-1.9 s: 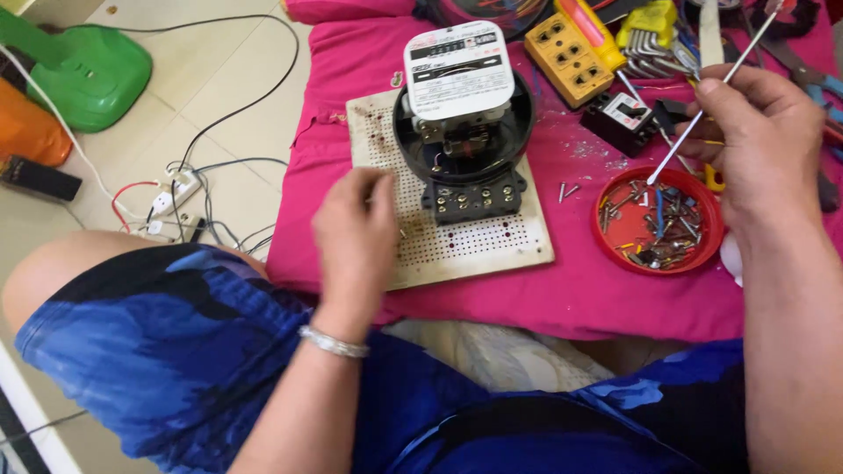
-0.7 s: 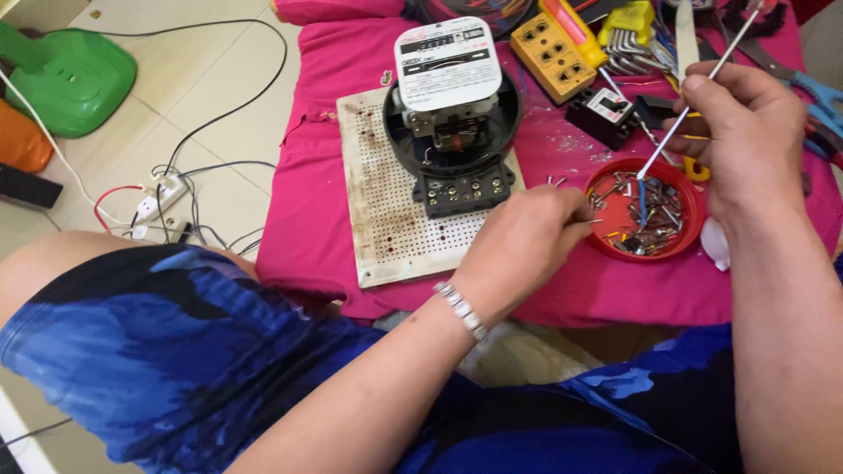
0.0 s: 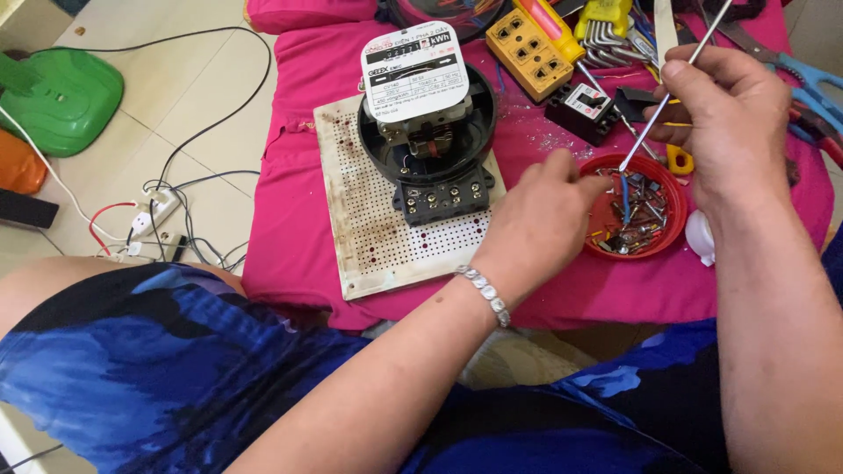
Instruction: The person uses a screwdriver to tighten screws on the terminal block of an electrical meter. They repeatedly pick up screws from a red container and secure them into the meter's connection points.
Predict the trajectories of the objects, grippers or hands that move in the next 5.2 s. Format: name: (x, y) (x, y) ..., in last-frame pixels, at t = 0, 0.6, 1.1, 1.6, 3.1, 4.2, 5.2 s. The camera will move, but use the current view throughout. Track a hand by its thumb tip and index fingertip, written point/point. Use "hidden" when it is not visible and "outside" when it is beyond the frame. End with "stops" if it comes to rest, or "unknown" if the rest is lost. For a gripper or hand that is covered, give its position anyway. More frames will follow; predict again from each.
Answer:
left hand: (590, 200)/(604, 182) (604, 198)/(616, 179) (618, 201)/(641, 183) (609, 226)/(616, 232) (624, 228)/(627, 223) (626, 225)/(643, 221) (584, 197)/(586, 178)

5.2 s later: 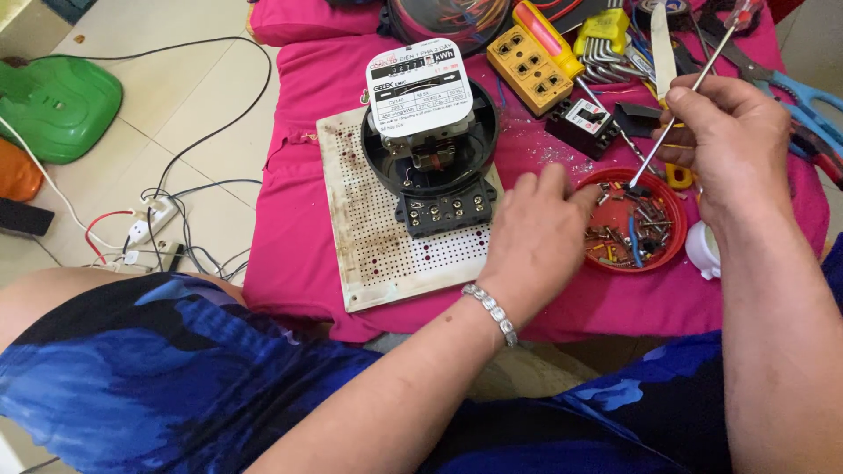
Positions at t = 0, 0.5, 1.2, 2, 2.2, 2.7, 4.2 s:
long screwdriver with red handle: (697, 86) (691, 87) (692, 86) (693, 86) (688, 88) (683, 86) (679, 87)
left hand: (588, 208)/(589, 189) (585, 200)/(585, 192) (599, 206)/(608, 203) (612, 191)/(606, 182) (599, 190)/(594, 183) (526, 189)/(534, 166) (571, 200)/(563, 198)
right hand: (678, 93)/(675, 86) (674, 94)/(670, 88) (678, 91)/(671, 83) (676, 93)/(672, 85) (674, 95)/(670, 87) (665, 98)/(663, 87) (660, 95)/(658, 85)

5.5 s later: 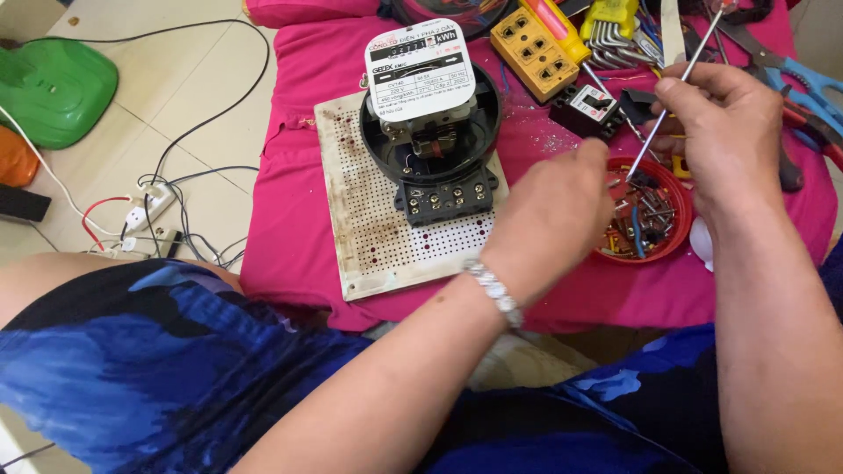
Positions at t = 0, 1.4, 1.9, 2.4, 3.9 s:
long screwdriver with red handle: (686, 75) (653, 114) (633, 112) (644, 112) (644, 112)
left hand: (595, 189)/(587, 176) (426, 200)/(430, 184) (432, 200)/(433, 187) (431, 202)/(432, 186) (425, 199)/(426, 184)
right hand: (669, 85)/(666, 74) (650, 138)/(669, 125) (639, 136)/(658, 125) (666, 125)/(683, 111) (677, 117)/(681, 103)

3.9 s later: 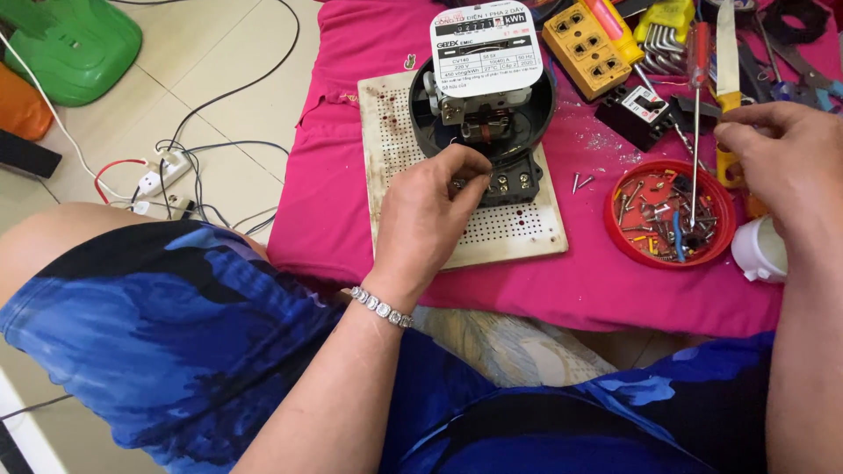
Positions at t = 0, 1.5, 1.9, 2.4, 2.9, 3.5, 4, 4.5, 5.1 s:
left hand: (482, 185)/(485, 171) (497, 195)/(500, 183) (495, 201)/(504, 158) (495, 198)/(504, 158) (502, 202)/(503, 157) (494, 193)/(500, 154) (490, 196)/(501, 165) (501, 195)/(499, 157) (502, 195)/(501, 157)
right hand: (728, 131)/(732, 117) (717, 137)/(722, 123) (715, 139)/(717, 129) (716, 138)/(716, 127) (715, 137)/(716, 125) (712, 136)/(715, 126) (715, 136)/(718, 120) (713, 138)/(713, 125) (711, 139)/(713, 128)

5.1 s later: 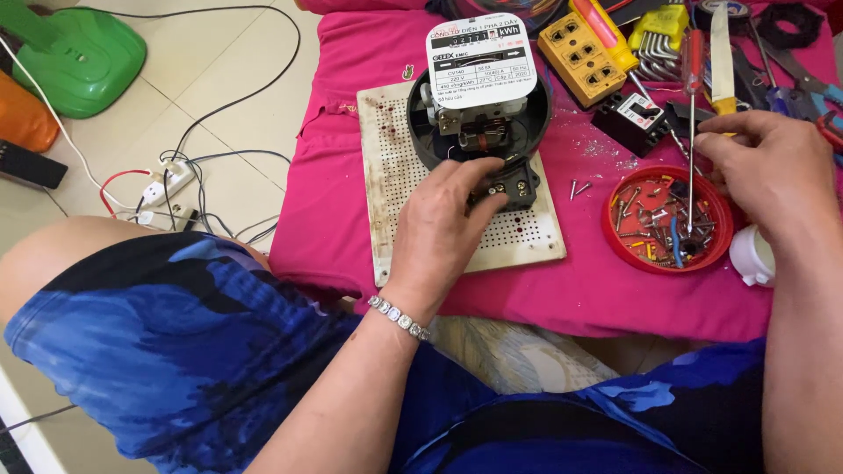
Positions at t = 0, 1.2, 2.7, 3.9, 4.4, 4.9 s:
left hand: (499, 203)/(498, 166) (490, 207)/(497, 185) (498, 211)/(501, 193) (425, 152)/(429, 156) (418, 154)/(427, 163) (418, 159)/(429, 161)
right hand: (707, 145)/(709, 134) (682, 151)/(657, 144) (532, 179)/(529, 164) (512, 187)/(506, 174) (496, 203)/(496, 191) (501, 202)/(509, 194)

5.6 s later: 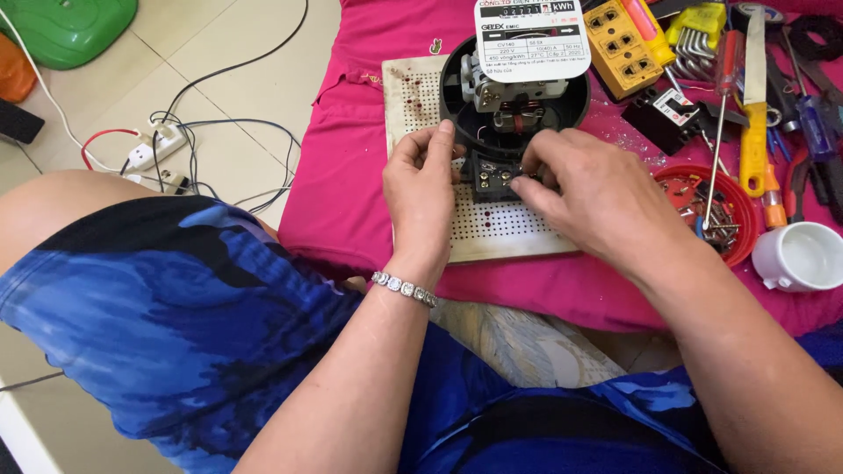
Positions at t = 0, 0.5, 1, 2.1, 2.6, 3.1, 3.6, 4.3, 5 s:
left hand: (445, 131)/(453, 137) (444, 132)/(454, 139) (446, 132)/(456, 139) (495, 137)/(499, 129) (513, 140)/(526, 116) (535, 153)/(553, 121) (505, 154)/(514, 119) (492, 148)/(498, 113) (473, 145)/(478, 116)
right hand: (523, 187)/(540, 176) (514, 177)/(543, 177) (520, 177)/(545, 181) (530, 157)/(541, 142) (527, 150)/(516, 137) (548, 161)/(534, 148) (665, 195)/(682, 196) (742, 198)/(739, 187) (687, 193)/(695, 191)

